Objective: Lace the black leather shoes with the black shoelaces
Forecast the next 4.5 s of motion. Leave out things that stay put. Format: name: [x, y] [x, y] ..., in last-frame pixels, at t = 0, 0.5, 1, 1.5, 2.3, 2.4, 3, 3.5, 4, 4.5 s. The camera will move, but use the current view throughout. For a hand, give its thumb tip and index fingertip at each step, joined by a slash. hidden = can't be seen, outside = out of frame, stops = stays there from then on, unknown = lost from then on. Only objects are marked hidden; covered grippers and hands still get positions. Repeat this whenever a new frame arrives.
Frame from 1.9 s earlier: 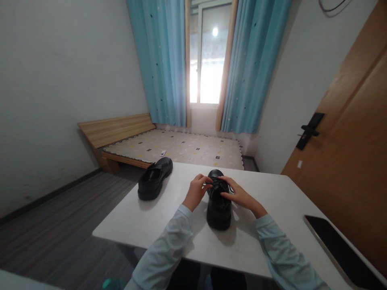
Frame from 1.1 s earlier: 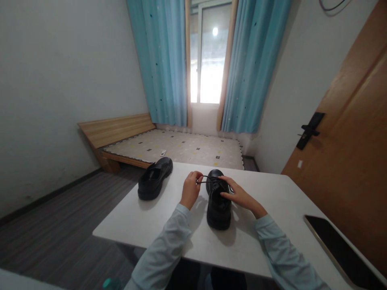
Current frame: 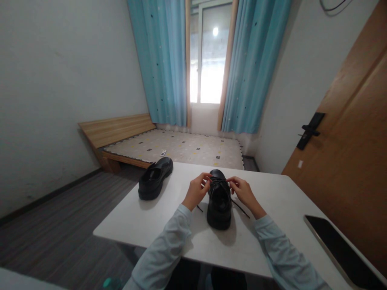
black shoelace: [221, 182] [222, 182] [225, 184] [225, 182] [227, 184] stops
left hand: [209, 182]/[212, 178] [211, 184]/[215, 182] [218, 191]/[217, 181] stops
right hand: [230, 182]/[226, 183] [225, 183]/[226, 183] [224, 180]/[226, 183] [227, 179]/[226, 181] [227, 181]/[226, 177] [229, 180]/[227, 177] [229, 181]/[228, 182] [228, 182]/[229, 183] [234, 181]/[237, 182] [241, 179]/[245, 179]

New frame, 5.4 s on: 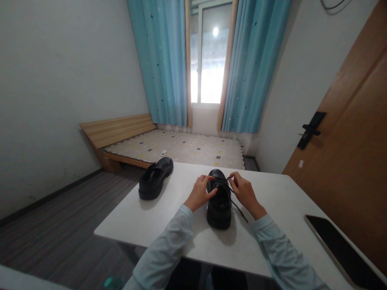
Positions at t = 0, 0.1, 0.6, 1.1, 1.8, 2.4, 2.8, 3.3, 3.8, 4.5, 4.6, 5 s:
black shoelace: [229, 184] [228, 184] [230, 184] [219, 182] [217, 181] [217, 180] [215, 179] [213, 178] [214, 180] [212, 176] [212, 176] [217, 178]
left hand: [216, 189]/[215, 180] [216, 190]/[215, 180] [216, 189]/[215, 181] [212, 183]/[214, 182] [212, 181]/[213, 182] [216, 178]/[216, 179] [216, 182]/[213, 177] [206, 172]/[203, 170] [212, 183]/[209, 181] [201, 168]/[201, 171] [200, 168]/[201, 171] [201, 169]/[201, 174]
right hand: [230, 179]/[229, 179] [231, 179]/[230, 178] [235, 178]/[233, 177] [220, 188]/[221, 175] [220, 189]/[219, 177] [220, 189]/[219, 177] [221, 189]/[219, 177] [221, 188]/[219, 177] [221, 188]/[221, 176] [221, 187]/[221, 176] [222, 186]/[222, 176] [229, 181]/[225, 181]

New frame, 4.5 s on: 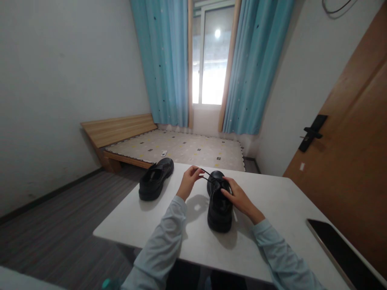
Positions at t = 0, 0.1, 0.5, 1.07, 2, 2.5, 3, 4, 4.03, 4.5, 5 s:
black shoelace: [212, 178] [213, 178] [218, 180] [219, 181] [221, 181] [222, 181] [224, 182] [228, 182] stops
left hand: [201, 170]/[201, 172] [200, 169]/[201, 172] [202, 170]/[201, 175] [208, 173]/[208, 184] [210, 177]/[215, 178] [211, 178]/[215, 178] [210, 178]/[215, 178] [210, 178]/[215, 178] [210, 178]/[215, 178] [206, 174]/[215, 178] [208, 183]/[214, 178]
right hand: [222, 189]/[222, 178] [223, 188]/[222, 178] [230, 183]/[226, 183] [226, 182]/[227, 184] [227, 181]/[226, 181] [229, 181]/[226, 179] [227, 179]/[229, 182] [235, 176]/[238, 177] [236, 175]/[239, 177] [233, 177]/[236, 178] [231, 185]/[230, 184]

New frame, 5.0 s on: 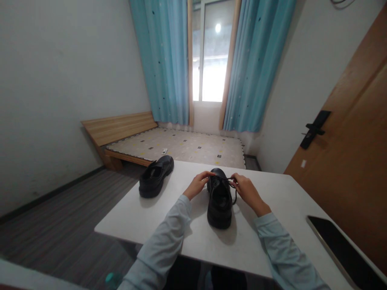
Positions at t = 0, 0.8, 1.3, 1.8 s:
right hand: [232, 182]/[231, 181] [241, 173]/[241, 174] [236, 176]/[237, 172] [223, 184]/[223, 174]

